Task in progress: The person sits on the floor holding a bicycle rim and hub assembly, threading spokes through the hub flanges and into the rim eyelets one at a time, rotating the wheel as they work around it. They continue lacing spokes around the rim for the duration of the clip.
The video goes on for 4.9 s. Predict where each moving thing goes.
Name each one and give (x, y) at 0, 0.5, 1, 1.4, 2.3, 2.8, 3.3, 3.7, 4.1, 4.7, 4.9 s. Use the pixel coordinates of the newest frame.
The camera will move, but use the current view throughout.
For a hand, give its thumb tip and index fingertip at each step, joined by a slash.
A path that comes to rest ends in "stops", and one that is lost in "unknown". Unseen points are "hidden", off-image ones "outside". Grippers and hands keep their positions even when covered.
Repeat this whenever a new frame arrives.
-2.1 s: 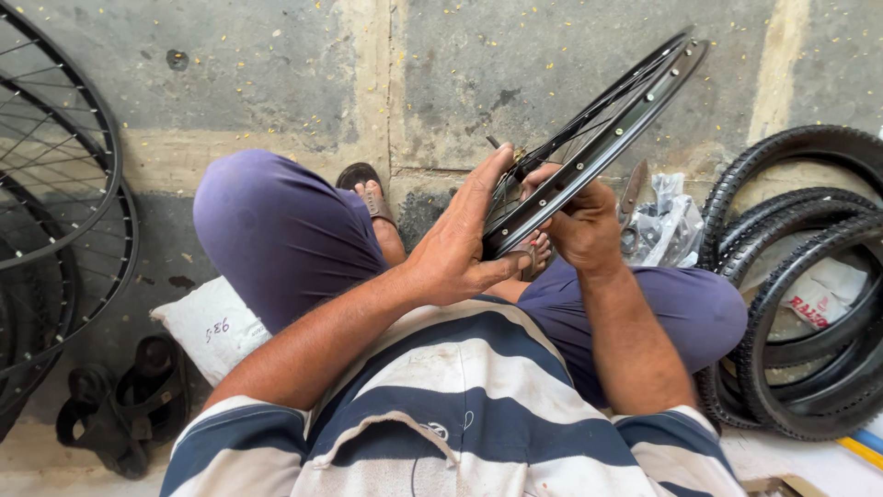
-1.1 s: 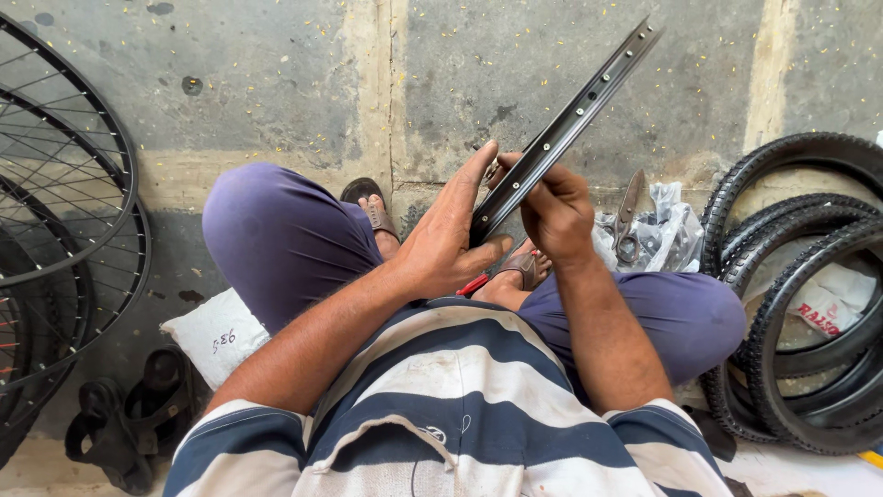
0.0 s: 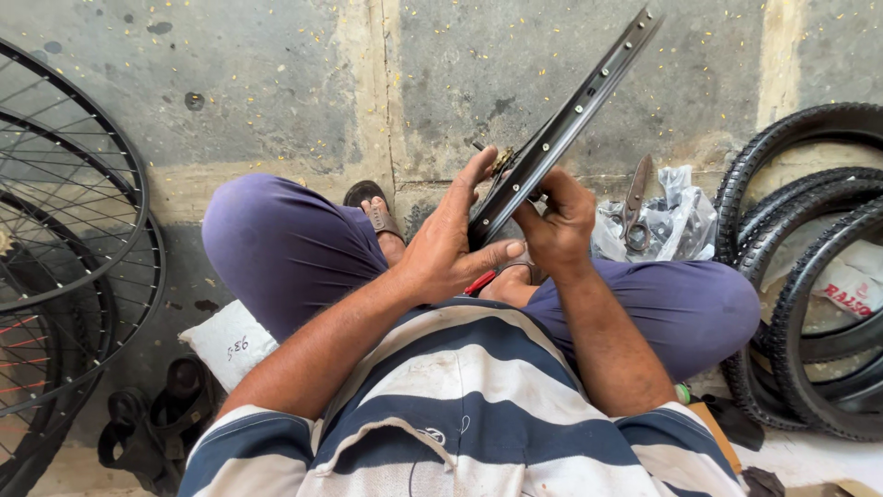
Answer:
left hand: (518, 251)/(482, 147) (518, 254)/(478, 148) (519, 251)/(477, 148) (523, 250)/(478, 146) (496, 236)/(485, 137) (509, 241)/(470, 137) (519, 249)/(475, 140) (524, 252)/(480, 142) (518, 245)/(466, 138) (525, 252)/(477, 145) (527, 250)/(481, 144)
right hand: (515, 196)/(520, 182) (518, 211)/(512, 161) (513, 208)/(526, 180) (519, 203)/(524, 167) (523, 189)/(520, 166) (511, 198)/(518, 156) (537, 201)/(529, 166) (503, 190)/(511, 157) (513, 214)/(501, 163) (534, 207)/(536, 176) (534, 206)/(524, 164)

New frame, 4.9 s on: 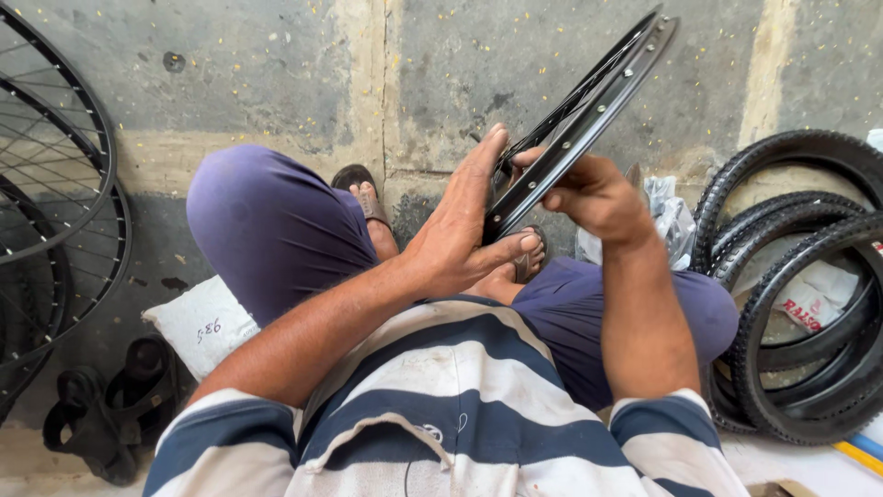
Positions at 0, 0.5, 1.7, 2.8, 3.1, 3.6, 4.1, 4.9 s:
black spoked bicycle wheel: (566, 138) (569, 137) (557, 140) (548, 133) (554, 134) (559, 134) (568, 143) (540, 134)
left hand: (531, 245)/(495, 133) (533, 250)/(499, 137) (491, 238)/(503, 177) (518, 246)/(480, 135) (524, 247)/(486, 137) (523, 248)/(482, 137) (530, 252)/(492, 138) (483, 227)/(501, 138)
right hand: (538, 202)/(531, 158) (508, 173)/(514, 143) (592, 117)/(585, 103) (502, 202)/(519, 177) (500, 187)/(522, 163) (493, 181)/(521, 171) (534, 211)/(520, 166) (512, 193)/(524, 164)

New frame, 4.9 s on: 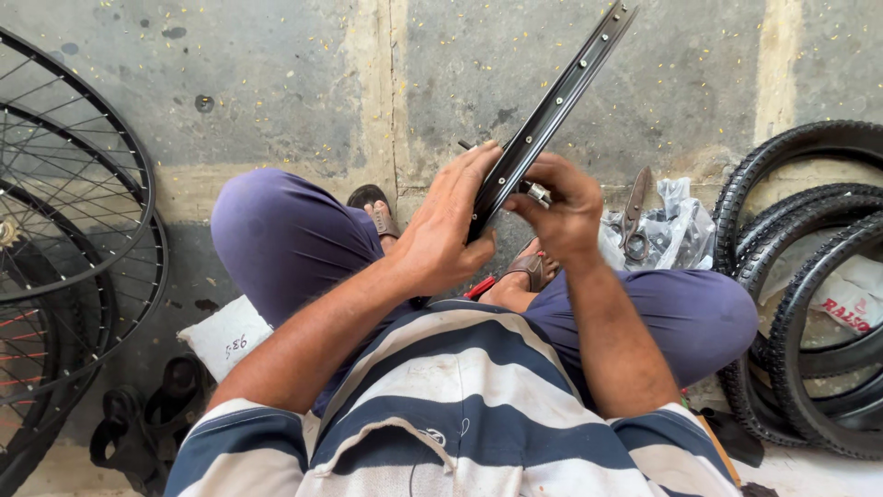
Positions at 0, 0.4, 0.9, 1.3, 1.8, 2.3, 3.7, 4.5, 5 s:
black spoked bicycle wheel: (533, 142) (533, 138) (531, 135) (509, 146) (507, 146) (510, 163) (533, 165) (532, 159) (521, 154)
left hand: (484, 234)/(492, 148) (512, 240)/(474, 141) (510, 234)/(473, 136) (483, 216)/(473, 110) (479, 154)/(504, 152) (519, 160)/(532, 163) (524, 171)/(540, 194) (495, 185)/(521, 169) (513, 225)/(497, 120)
right hand: (511, 201)/(521, 172) (508, 193)/(508, 155) (510, 187)/(507, 160) (500, 170)/(506, 133) (509, 161)/(510, 139) (518, 186)/(520, 136) (523, 212)/(520, 155) (534, 180)/(541, 165) (510, 169)/(497, 152)

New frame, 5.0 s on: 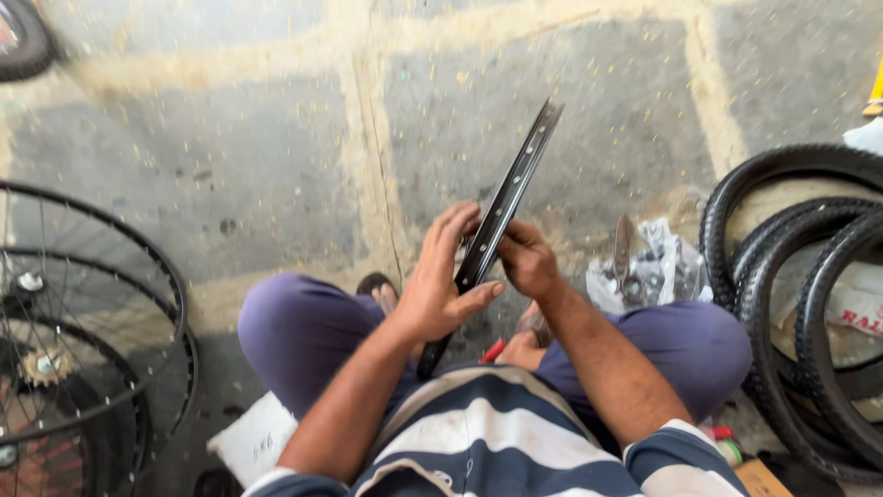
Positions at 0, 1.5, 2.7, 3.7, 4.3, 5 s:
left hand: (498, 289)/(469, 206) (512, 277)/(468, 193) (474, 316)/(466, 254) (500, 284)/(447, 205) (498, 288)/(447, 205) (503, 304)/(447, 218)
right hand: (492, 241)/(479, 228) (484, 250)/(472, 224) (534, 212)/(534, 199) (472, 240)/(474, 220) (480, 252)/(482, 228) (496, 263)/(476, 238)

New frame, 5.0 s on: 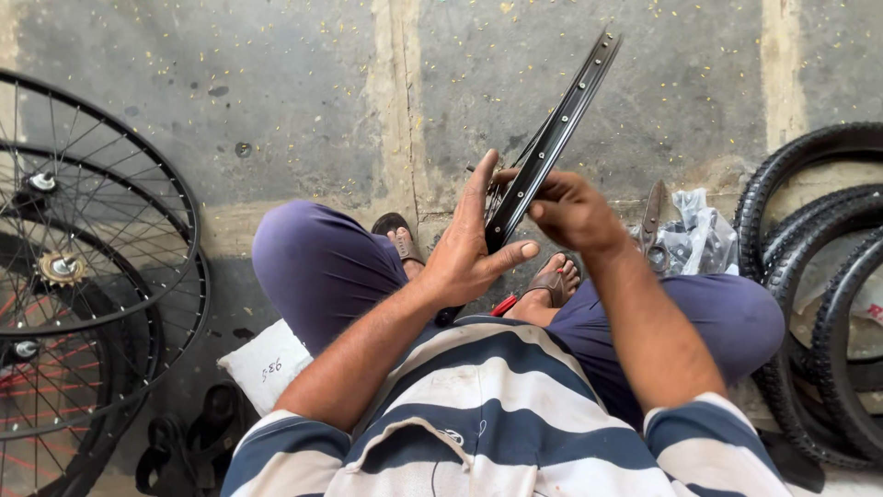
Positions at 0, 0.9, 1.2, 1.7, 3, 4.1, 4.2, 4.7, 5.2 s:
small round metal spoke key: hidden hidden (518, 194) (563, 161) hidden hidden hidden hidden hidden
left hand: (533, 252)/(485, 154) (510, 190)/(539, 206) (507, 202)/(531, 211) (500, 256)/(508, 189) (527, 232)/(482, 138) (535, 228)/(481, 136) (536, 228)/(484, 136) (549, 239)/(500, 140) (500, 270)/(494, 188)
right hand: (529, 210)/(509, 181) (521, 212)/(532, 186) (510, 196)/(537, 200) (561, 171)/(576, 161) (517, 199)/(525, 179) (530, 197)/(517, 163) (522, 183)/(525, 161) (550, 198)/(537, 165) (526, 185)/(545, 147)

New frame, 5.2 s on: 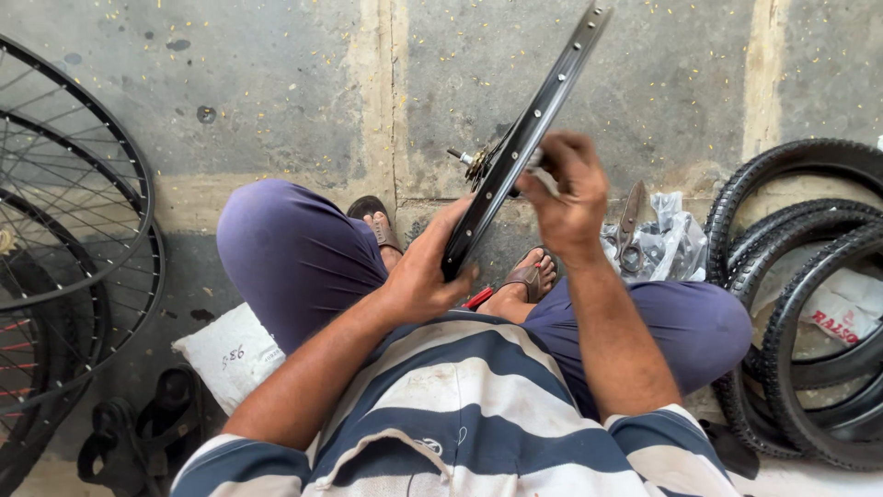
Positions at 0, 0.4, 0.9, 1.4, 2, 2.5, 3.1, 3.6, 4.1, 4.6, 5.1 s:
left hand: (481, 267)/(481, 181) (499, 229)/(485, 128) (488, 179)/(518, 170) (487, 180)/(515, 175) (483, 181)/(514, 173) (478, 165)/(517, 184) (504, 181)/(534, 185) (493, 187)/(507, 181) (476, 275)/(481, 206) (483, 239)/(486, 142) (485, 240)/(470, 144)
right hand: (513, 179)/(535, 141) (519, 178)/(511, 159) (510, 199)/(512, 166) (496, 176)/(515, 169) (499, 183)/(523, 177) (486, 197)/(503, 174) (508, 210)/(508, 169) (493, 201)/(504, 175) (556, 145)/(544, 137) (526, 167)/(518, 153) (500, 186)/(513, 143)

